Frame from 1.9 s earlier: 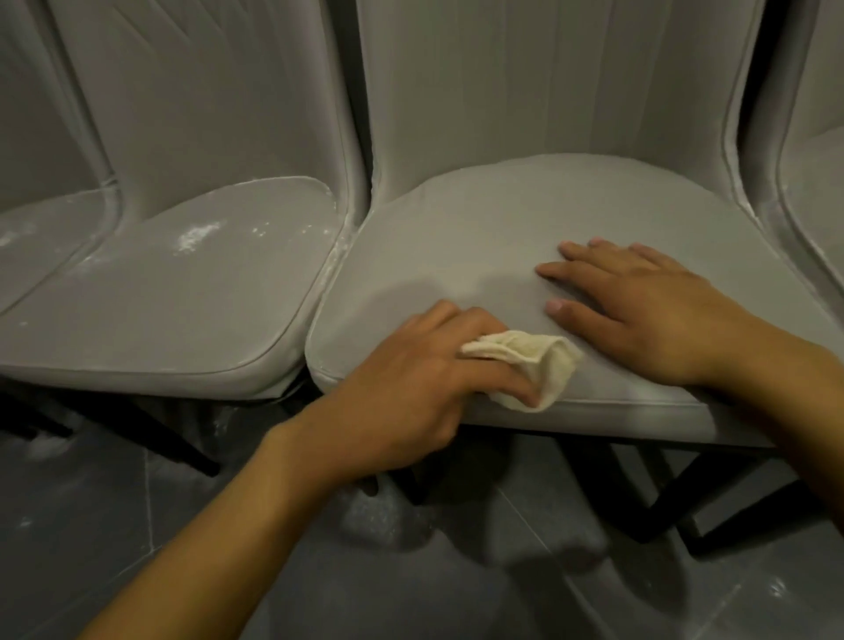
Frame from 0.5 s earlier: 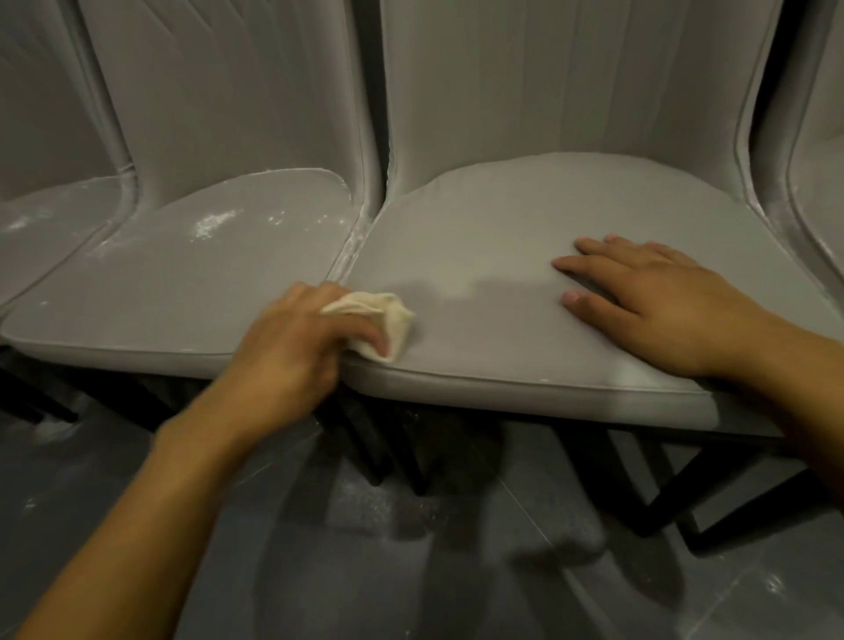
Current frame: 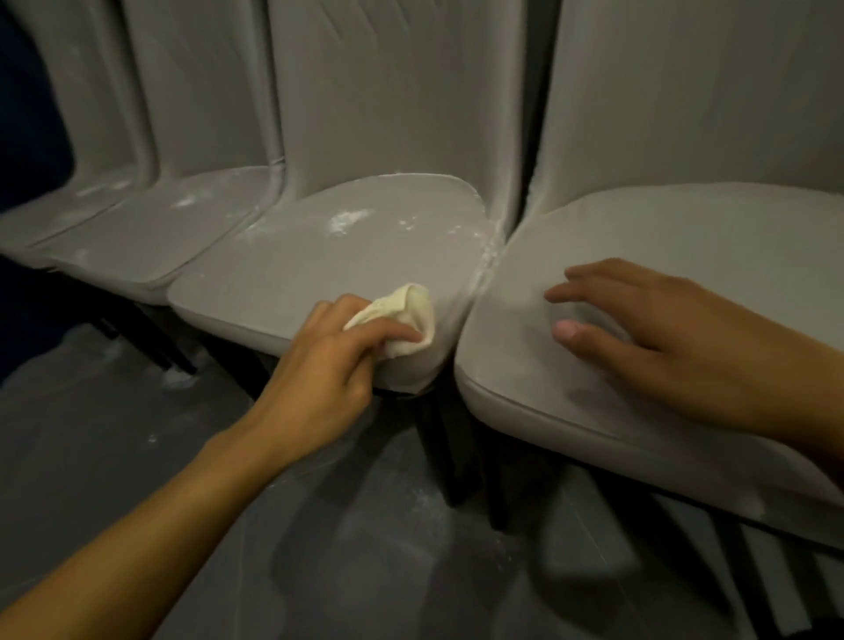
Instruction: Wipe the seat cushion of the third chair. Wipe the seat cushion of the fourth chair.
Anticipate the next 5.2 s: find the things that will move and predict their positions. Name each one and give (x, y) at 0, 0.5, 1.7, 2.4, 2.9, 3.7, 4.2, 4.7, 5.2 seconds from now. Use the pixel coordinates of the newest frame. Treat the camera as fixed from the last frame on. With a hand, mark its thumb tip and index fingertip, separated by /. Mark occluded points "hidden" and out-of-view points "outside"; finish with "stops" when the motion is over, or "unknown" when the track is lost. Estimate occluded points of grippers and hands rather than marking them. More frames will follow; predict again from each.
small cream cloth: (401, 317) (296, 227) (311, 236) (336, 233) (258, 205) (265, 224) (292, 213) (292, 213) (250, 245)
left hand: (368, 350)/(414, 338) (282, 242)/(309, 238) (296, 253)/(322, 247) (325, 237)/(349, 243) (251, 214)/(271, 212) (255, 250)/(264, 248) (281, 229)/(304, 226) (282, 227)/(306, 221) (235, 258)/(255, 262)
right hand: (559, 317)/(537, 293) (324, 308)/(335, 267) (313, 264)/(334, 257) (315, 279)/(326, 254) (275, 256)/(310, 263) stops

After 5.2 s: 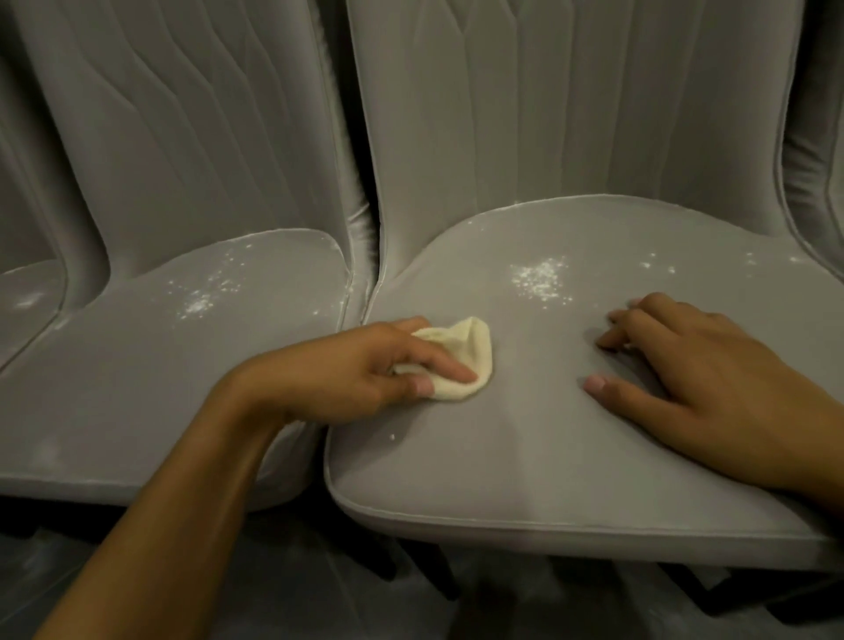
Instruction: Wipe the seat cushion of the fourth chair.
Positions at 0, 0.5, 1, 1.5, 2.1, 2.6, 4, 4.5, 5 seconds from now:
small cream cloth: (455, 356) (426, 393) (464, 240) (593, 272) (580, 258) (496, 261) (587, 316) (473, 234) (590, 280)
left hand: (436, 386)/(473, 383) (406, 416)/(444, 417) (463, 256)/(472, 247) (573, 285)/(598, 278) (568, 274)/(602, 262) (476, 278)/(514, 269) (570, 335)/(616, 333) (463, 256)/(486, 236) (574, 290)/(617, 285)
right hand: (595, 374)/(598, 354) (592, 374)/(599, 351) (596, 372)/(602, 356) (598, 374)/(606, 361) (601, 366)/(610, 350) (605, 364)/(606, 335) (602, 365)/(619, 346) (604, 364)/(630, 349) (604, 364)/(605, 323)

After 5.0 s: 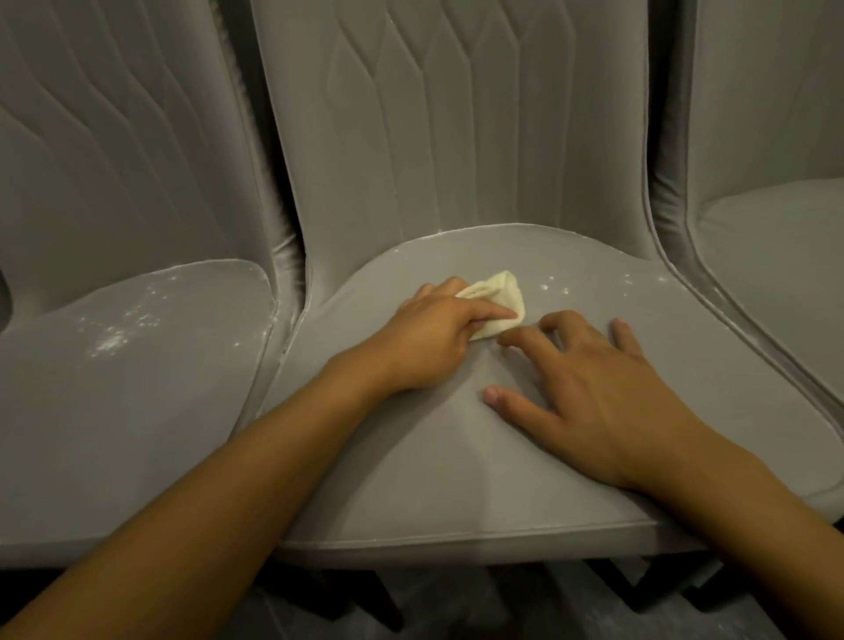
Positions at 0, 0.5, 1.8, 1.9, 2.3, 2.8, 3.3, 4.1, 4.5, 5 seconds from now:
small cream cloth: (493, 303) (374, 261) (407, 363) (396, 325) (448, 294) (406, 241) (396, 242) (421, 222) (417, 295) (399, 265)
left hand: (479, 313)/(517, 307) (363, 284)/(385, 263) (386, 382)/(430, 367) (376, 341)/(416, 320) (431, 307)/(458, 290) (403, 256)/(414, 244) (390, 259)/(401, 245) (423, 243)/(424, 228) (416, 310)/(438, 298) (393, 281)/(412, 267)
right hand: (492, 381)/(502, 342) (495, 379)/(497, 345) (496, 382)/(489, 335) (497, 383)/(487, 335) (497, 382)/(487, 331) (489, 376)/(483, 334) (492, 375)/(485, 330) (491, 375)/(490, 347) (493, 378)/(492, 356) (497, 371)/(490, 341)

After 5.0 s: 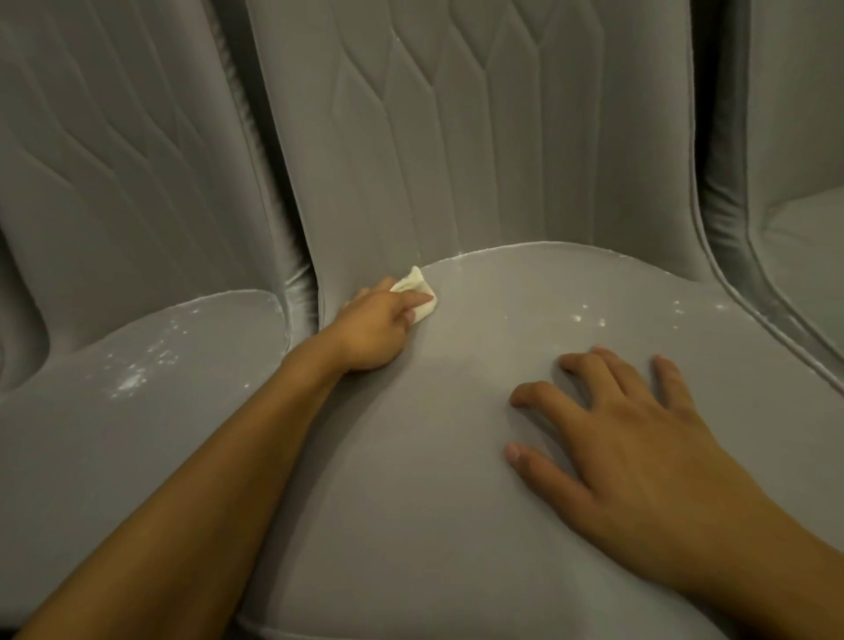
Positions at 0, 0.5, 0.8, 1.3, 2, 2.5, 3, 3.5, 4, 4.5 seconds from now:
small cream cloth: (415, 293) (543, 286) (559, 273) (646, 320) (729, 294) (580, 293) (688, 353) (607, 316) (562, 325) (636, 273)
left hand: (409, 311)/(430, 294) (530, 303)/(560, 289) (549, 287)/(582, 275) (625, 334)/(673, 326) (697, 302)/(754, 306) (597, 324)/(613, 281) (515, 435)/(491, 347) (458, 437)/(454, 360) (426, 416)/(454, 366) (506, 335)/(511, 302)
right hand: (518, 436)/(512, 388) (510, 438)/(512, 395) (512, 436)/(513, 390) (560, 512)/(538, 418) (561, 510)/(537, 419) (614, 388)/(617, 299) (689, 325)/(678, 295) (607, 334)/(596, 315) (579, 341)/(562, 326) (653, 284)/(650, 285)

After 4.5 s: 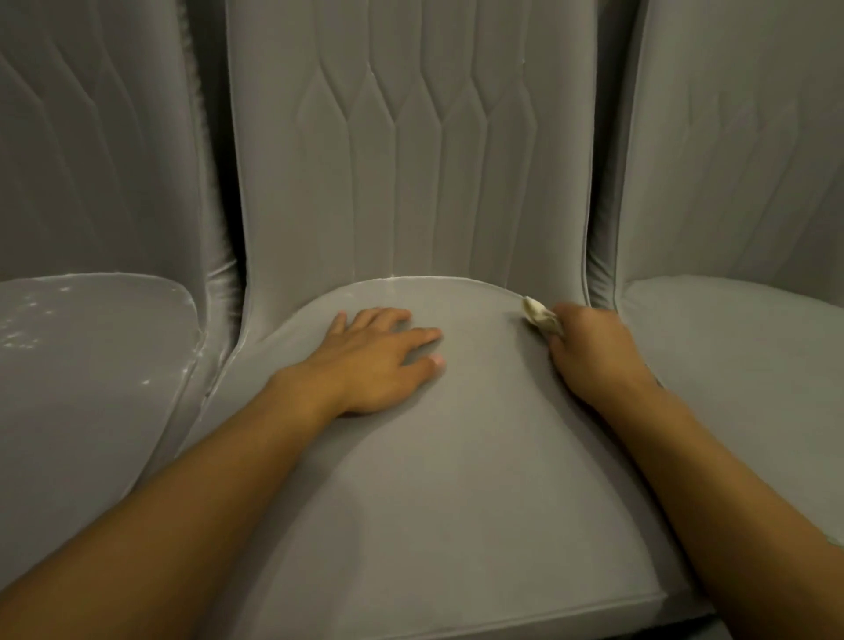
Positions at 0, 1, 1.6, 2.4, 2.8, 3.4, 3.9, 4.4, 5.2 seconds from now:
small cream cloth: (542, 317) (524, 305) (463, 279) (527, 315) (395, 275) (483, 288) (386, 277) (447, 278) (440, 276)
right hand: (554, 327)/(551, 327) (545, 315)/(544, 323) (486, 288)/(481, 291) (549, 326)/(539, 326) (415, 282)/(408, 284) (508, 300)/(504, 299) (399, 286)/(393, 283) (468, 285)/(464, 282) (454, 282)/(451, 286)

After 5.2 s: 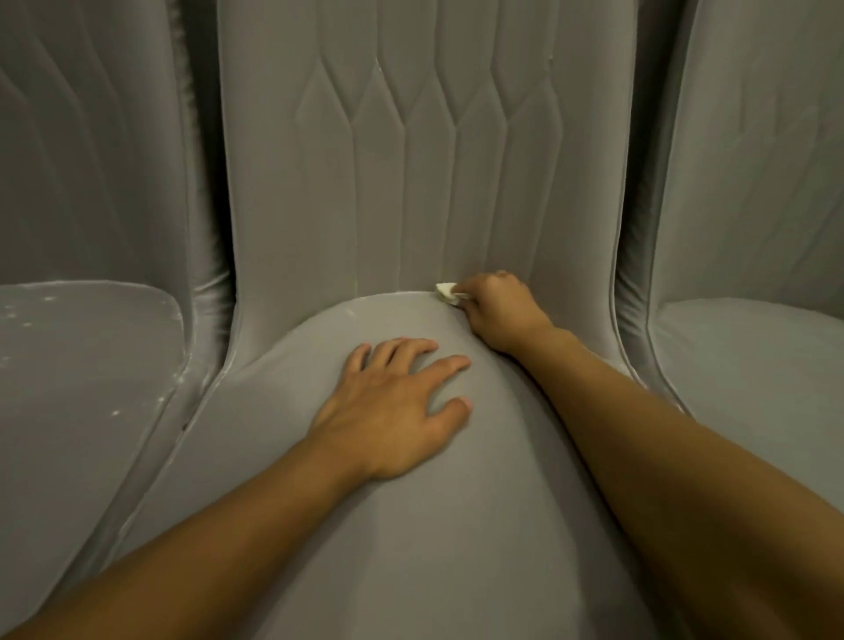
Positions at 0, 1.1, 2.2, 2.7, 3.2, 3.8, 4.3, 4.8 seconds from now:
small cream cloth: (451, 293) (549, 348) (477, 301) (447, 302) (383, 299) (515, 322) (511, 316) (373, 302)
left hand: (466, 396)/(468, 349) (463, 399)/(465, 355) (463, 397)/(463, 349) (464, 397)/(466, 349) (464, 395)/(465, 348) (463, 398)/(463, 353) (463, 399)/(464, 355) (464, 398)/(460, 367)
right hand: (467, 301)/(464, 304) (551, 355)/(552, 355) (504, 311)/(495, 314) (463, 310)/(452, 304) (403, 299)/(380, 291) (529, 323)/(536, 330) (531, 324)/(538, 332) (387, 308)/(378, 304)

